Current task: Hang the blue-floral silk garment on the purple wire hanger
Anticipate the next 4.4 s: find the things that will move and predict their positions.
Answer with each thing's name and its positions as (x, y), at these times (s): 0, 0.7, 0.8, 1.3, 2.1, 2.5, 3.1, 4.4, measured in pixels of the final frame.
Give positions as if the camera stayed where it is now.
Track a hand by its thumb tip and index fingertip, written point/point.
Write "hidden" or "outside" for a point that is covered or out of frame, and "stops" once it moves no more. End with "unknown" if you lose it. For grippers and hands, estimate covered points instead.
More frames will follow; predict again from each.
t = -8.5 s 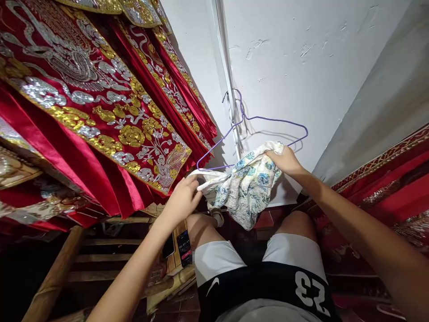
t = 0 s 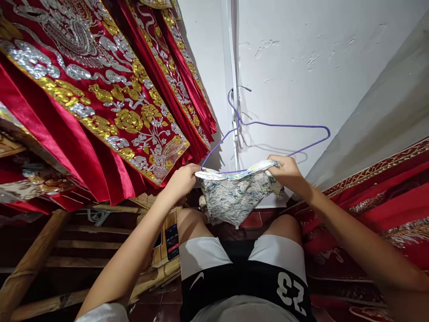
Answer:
blue-floral white silk garment: (238, 191) (240, 191) (241, 190) (254, 179) (243, 169) (198, 244) (230, 175) (229, 184)
purple wire hanger: (256, 141) (243, 139) (242, 140) (239, 131) (221, 118) (173, 187) (267, 131) (240, 139)
left hand: (194, 175)/(203, 176) (203, 152)/(209, 152) (203, 151)/(208, 153) (201, 150)/(203, 157) (191, 145)/(190, 154) (180, 155)/(195, 173) (198, 203)/(216, 196) (252, 228)/(248, 218)
right hand: (269, 168)/(271, 171) (282, 159)/(300, 127) (280, 158)/(292, 130) (292, 132)/(280, 148) (296, 103)/(290, 115) (234, 239)/(215, 209) (280, 170)/(288, 158) (246, 203)/(251, 211)

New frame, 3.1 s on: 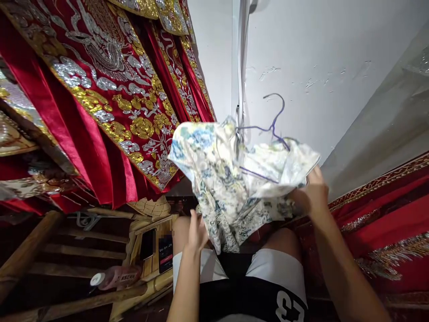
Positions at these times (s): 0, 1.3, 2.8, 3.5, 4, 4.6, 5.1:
blue-floral white silk garment: (231, 183) (230, 193) (240, 187) (244, 184) (243, 190) (225, 186) (246, 210)
purple wire hanger: (269, 143) (244, 149) stops
left hand: (199, 210)/(216, 203) (251, 239)/(247, 228) (244, 225)/(248, 223) (245, 217)/(252, 219) (243, 170)/(246, 170) (174, 165)/(177, 168) (220, 199)/(221, 204)
right hand: (280, 181)/(288, 170) (246, 213)/(251, 221) (246, 217)/(245, 226) (251, 169)/(247, 175) (246, 172)/(246, 181) (246, 203)/(248, 213) (254, 218)/(256, 231)

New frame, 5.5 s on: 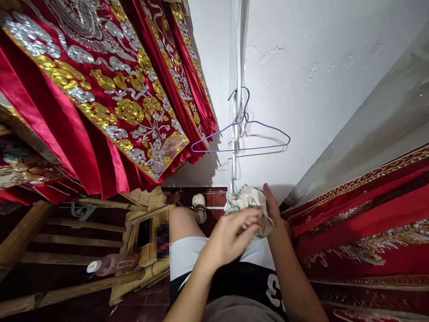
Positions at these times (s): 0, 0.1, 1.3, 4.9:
blue-floral white silk garment: (249, 206) (250, 217) (225, 195) (179, 231)
purple wire hanger: (242, 134) (242, 134) (260, 142) hidden
left hand: (256, 223)/(264, 215) (240, 209)/(247, 198) (189, 178)/(191, 181) unknown

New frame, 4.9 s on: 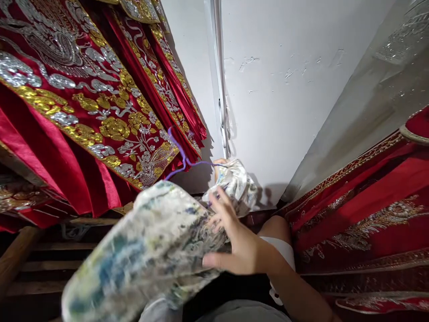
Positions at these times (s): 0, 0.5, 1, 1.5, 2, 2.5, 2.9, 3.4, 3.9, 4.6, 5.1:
blue-floral white silk garment: (171, 241) (205, 208) (222, 193) (233, 188) (241, 181) (238, 174) (229, 182) (224, 186) (230, 172) (243, 218) (231, 207)
right hand: (210, 278)/(211, 199) (241, 236)/(232, 218) (242, 212)/(242, 220) (249, 206)/(251, 221) (246, 197)/(247, 206) unknown

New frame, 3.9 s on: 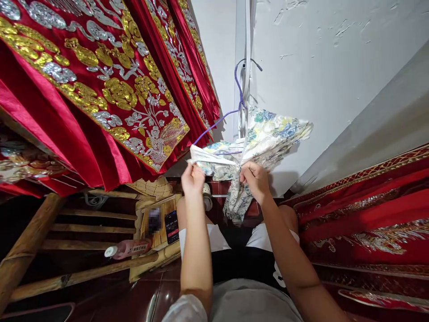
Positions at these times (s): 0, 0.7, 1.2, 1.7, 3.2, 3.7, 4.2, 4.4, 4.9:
blue-floral white silk garment: (245, 157) (256, 206) (243, 192) (230, 183) (247, 168) (250, 163) (254, 156) (226, 171) (181, 229)
purple wire hanger: (236, 125) (236, 125) (236, 125) (254, 126) (247, 112) (239, 104) (229, 93) (183, 142) (194, 182)
left hand: (189, 162)/(194, 156) (261, 198)/(260, 199) (230, 205)/(223, 210) (201, 176)/(199, 183) (204, 126)/(212, 122) unknown
right hand: (243, 168)/(245, 178) (265, 180)/(250, 188) (249, 163)/(243, 156) (266, 153)/(268, 155) (299, 134)/(306, 136) unknown

